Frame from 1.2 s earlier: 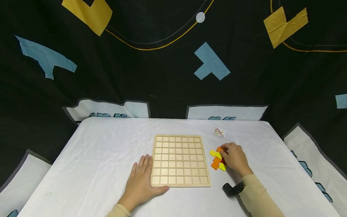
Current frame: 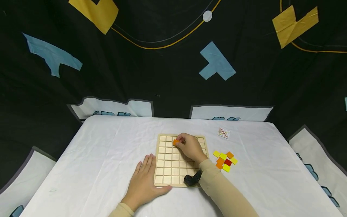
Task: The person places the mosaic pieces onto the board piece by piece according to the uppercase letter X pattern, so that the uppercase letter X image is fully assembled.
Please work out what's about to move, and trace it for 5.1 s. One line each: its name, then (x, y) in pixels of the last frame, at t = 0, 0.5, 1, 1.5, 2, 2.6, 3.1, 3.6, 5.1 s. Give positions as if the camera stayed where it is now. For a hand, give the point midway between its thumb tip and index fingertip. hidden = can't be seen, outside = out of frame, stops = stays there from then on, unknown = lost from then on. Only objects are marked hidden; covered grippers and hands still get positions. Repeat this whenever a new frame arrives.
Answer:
orange square tile: (176, 142) (169, 143) stops
orange square tile: (230, 155) (230, 155) (230, 155) (230, 155) (230, 154) (230, 153) (205, 147) (179, 149) (176, 150)
right hand: (172, 142) (165, 142) (165, 144) (180, 145) (216, 148) (224, 153) (199, 146) (173, 148) (219, 160)

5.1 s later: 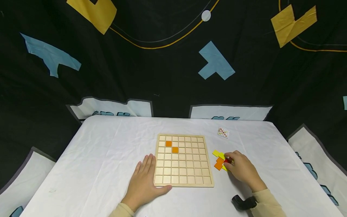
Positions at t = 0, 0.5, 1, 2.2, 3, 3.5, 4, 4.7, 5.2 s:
red square tile: (227, 161) (228, 162) (202, 156) (182, 157) stops
orange square tile: (218, 166) (218, 166) (218, 166) (218, 166) (218, 166) (216, 161) (195, 163) (189, 164) (190, 164)
right hand: (218, 159) (222, 162) (198, 156) (179, 158) (212, 165) (210, 162) (190, 163) (186, 165) (210, 157)

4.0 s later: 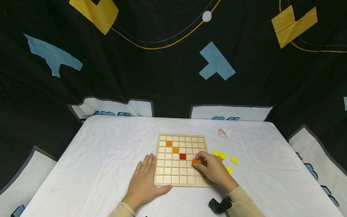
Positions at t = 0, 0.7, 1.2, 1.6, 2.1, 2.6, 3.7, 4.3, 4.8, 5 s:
orange square tile: (221, 159) (221, 159) (218, 158) (217, 161) (218, 163) (202, 168) (198, 172) stops
yellow square tile: (216, 153) (216, 153) (216, 153) (216, 153) (216, 153) (216, 153) (216, 153) (216, 153) (211, 148) (204, 145)
right hand: (191, 163) (186, 165) (210, 157) (213, 162) (212, 162) (197, 168) (195, 172) (211, 154) (206, 147) (199, 145)

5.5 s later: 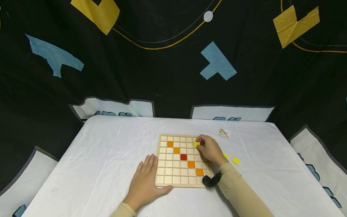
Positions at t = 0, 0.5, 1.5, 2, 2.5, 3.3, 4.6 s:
yellow square tile: (226, 156) (225, 156) (223, 156) (207, 151) (192, 150) stops
right hand: (192, 144) (194, 144) (218, 158) (202, 150) (187, 150) (186, 152) (229, 164)

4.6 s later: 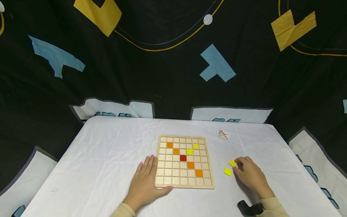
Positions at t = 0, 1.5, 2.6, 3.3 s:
yellow square tile: (233, 163) (176, 165) stops
yellow square tile: (228, 172) (228, 172) (226, 171) (212, 162)
right hand: (229, 165) (173, 164) (215, 166) (206, 162)

